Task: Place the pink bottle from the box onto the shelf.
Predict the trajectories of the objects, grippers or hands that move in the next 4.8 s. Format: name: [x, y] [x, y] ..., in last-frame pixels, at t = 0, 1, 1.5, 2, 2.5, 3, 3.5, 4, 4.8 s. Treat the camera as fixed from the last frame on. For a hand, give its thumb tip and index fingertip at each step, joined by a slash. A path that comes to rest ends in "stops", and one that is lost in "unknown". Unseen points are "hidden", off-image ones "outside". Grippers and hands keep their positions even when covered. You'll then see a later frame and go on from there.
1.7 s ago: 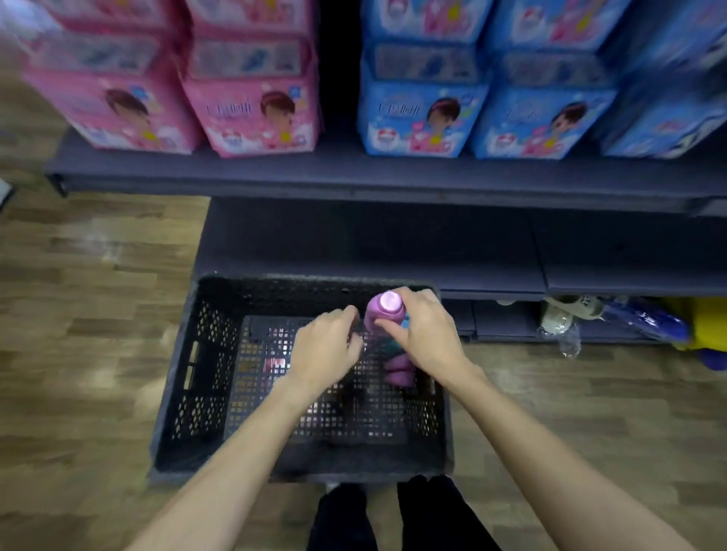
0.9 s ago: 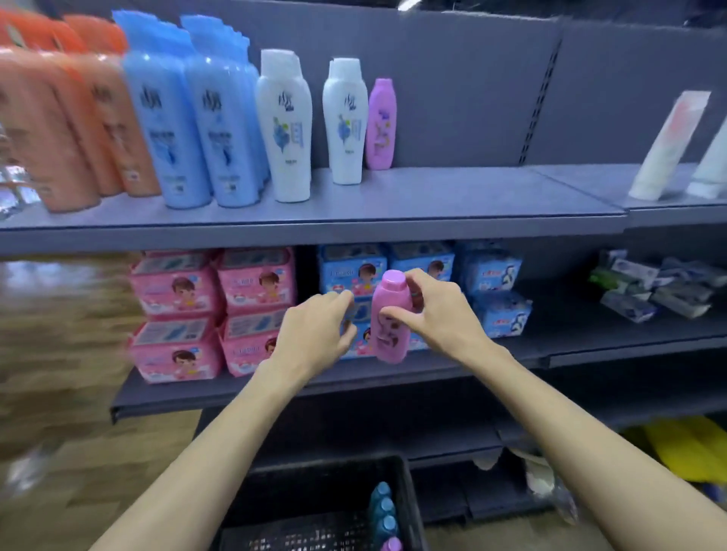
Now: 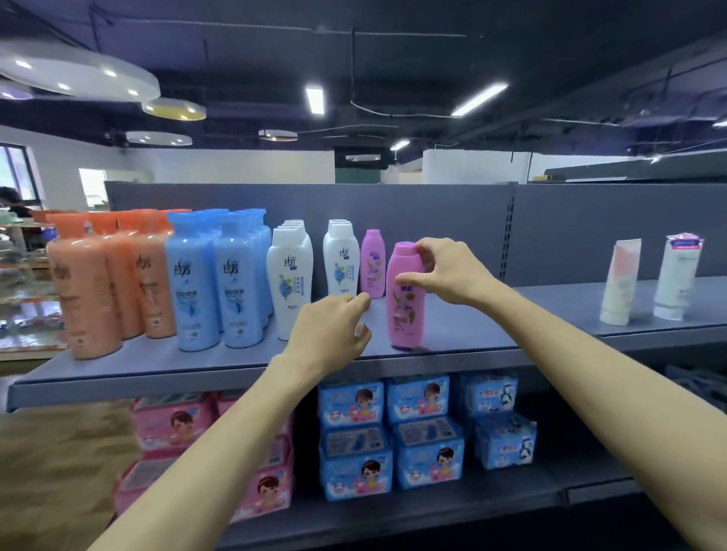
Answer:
pink shampoo bottle: [406, 295] [396, 282] [381, 270] [376, 267] stops
left hand: [363, 319]/[363, 305] [375, 317]/[370, 308] [366, 297]/[361, 294] [362, 299]/[359, 293] [362, 299]/[359, 292] [373, 300]/[367, 291] [359, 323]/[355, 312] [348, 425]/[341, 408] outside
right hand: [399, 278]/[406, 260] [394, 321]/[402, 297] [379, 304]/[389, 289] [375, 299]/[384, 287] [374, 300]/[393, 290] [388, 302]/[400, 286] [385, 317]/[394, 297] [381, 429]/[391, 406] outside

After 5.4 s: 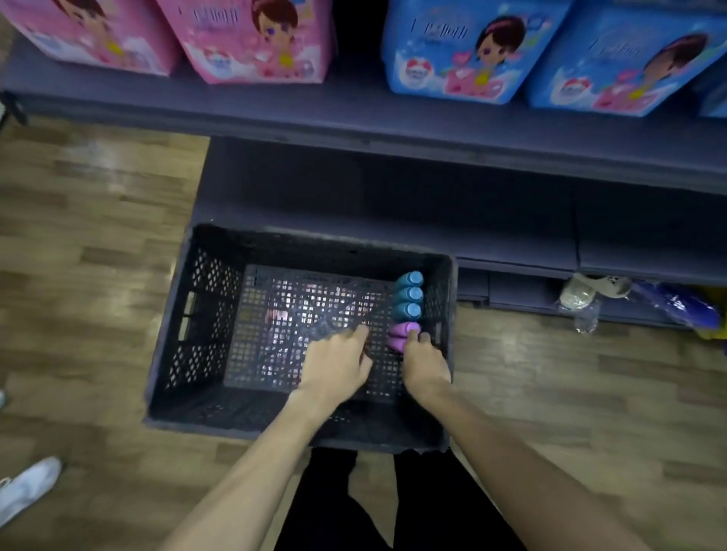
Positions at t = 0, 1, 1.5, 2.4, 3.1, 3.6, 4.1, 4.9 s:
left hand: [366, 346]/[363, 334] [372, 359]/[373, 344] [362, 358]/[370, 329] outside unknown
right hand: [416, 360]/[415, 331] [388, 338]/[398, 331] [397, 347]/[396, 327] unknown

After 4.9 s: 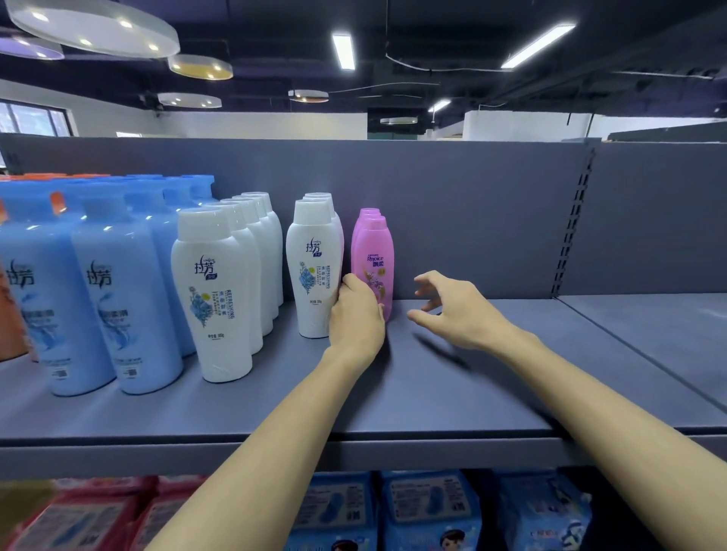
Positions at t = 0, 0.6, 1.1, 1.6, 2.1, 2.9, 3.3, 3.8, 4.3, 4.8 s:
pink shampoo bottle: outside outside outside outside outside outside outside outside outside [303, 393]
left hand: [377, 302]/[357, 288] [351, 366]/[347, 340] outside outside outside outside outside outside outside [303, 423]/[285, 374]
right hand: [410, 312]/[416, 280] [390, 353]/[393, 324] outside outside outside outside outside outside outside/[307, 500] [312, 340]/[326, 277]

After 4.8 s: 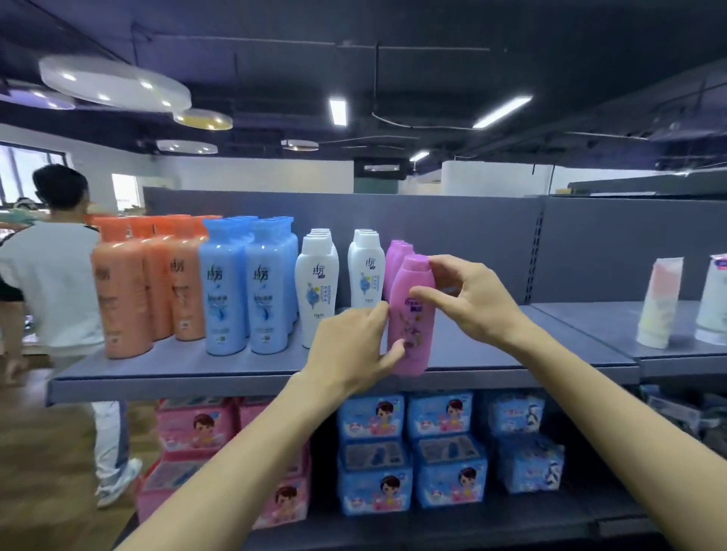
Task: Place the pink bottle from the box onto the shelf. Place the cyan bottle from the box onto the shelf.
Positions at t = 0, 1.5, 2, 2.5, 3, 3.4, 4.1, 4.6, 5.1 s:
pink shampoo bottle: [411, 315] [411, 295] [403, 288] stops
left hand: [405, 336]/[387, 319] [396, 304]/[393, 298] [392, 307]/[387, 300] [389, 309]/[385, 300] [389, 349]/[384, 331] [367, 474]/[361, 449] outside outside outside
right hand: [412, 292]/[412, 266] [414, 319]/[425, 294] [408, 312]/[420, 292] [413, 312]/[430, 295] [417, 350]/[429, 332] [402, 453]/[411, 429] outside outside outside

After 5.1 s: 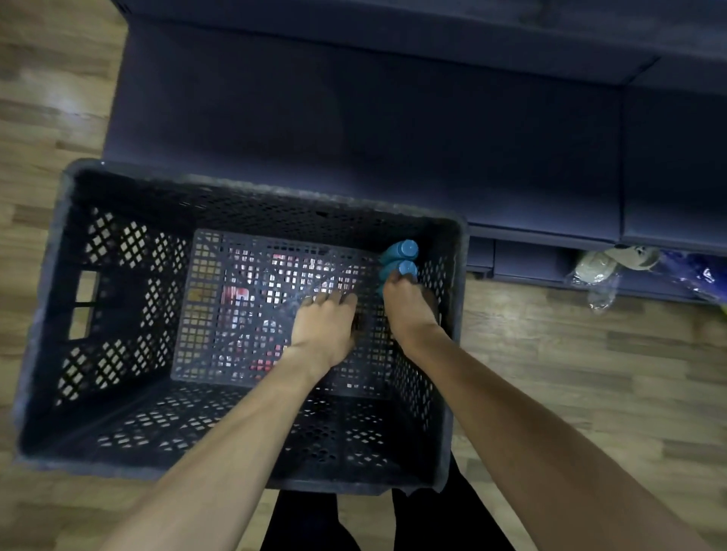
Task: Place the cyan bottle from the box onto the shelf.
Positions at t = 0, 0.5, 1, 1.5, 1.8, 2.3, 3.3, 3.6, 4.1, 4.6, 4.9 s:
left hand: [352, 328]/[347, 297] [342, 334]/[342, 307] [343, 298]/[336, 261] [391, 105]/outside unknown
right hand: [404, 290]/[406, 269] [401, 304]/[394, 295] [381, 295]/[396, 256] [516, 124]/outside unknown

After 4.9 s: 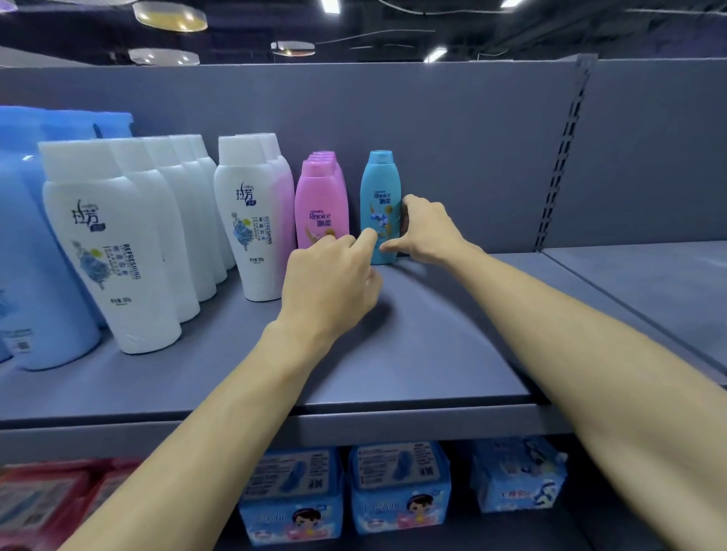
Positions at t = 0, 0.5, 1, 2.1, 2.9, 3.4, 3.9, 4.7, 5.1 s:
left hand: [360, 267]/[356, 260] [360, 270]/[355, 260] [351, 278]/[330, 265] outside outside outside outside outside outside/[228, 527]
right hand: [380, 251]/[397, 223] [376, 247]/[404, 221] [405, 251]/[418, 229] outside outside outside outside outside [261, 549]/[285, 468]

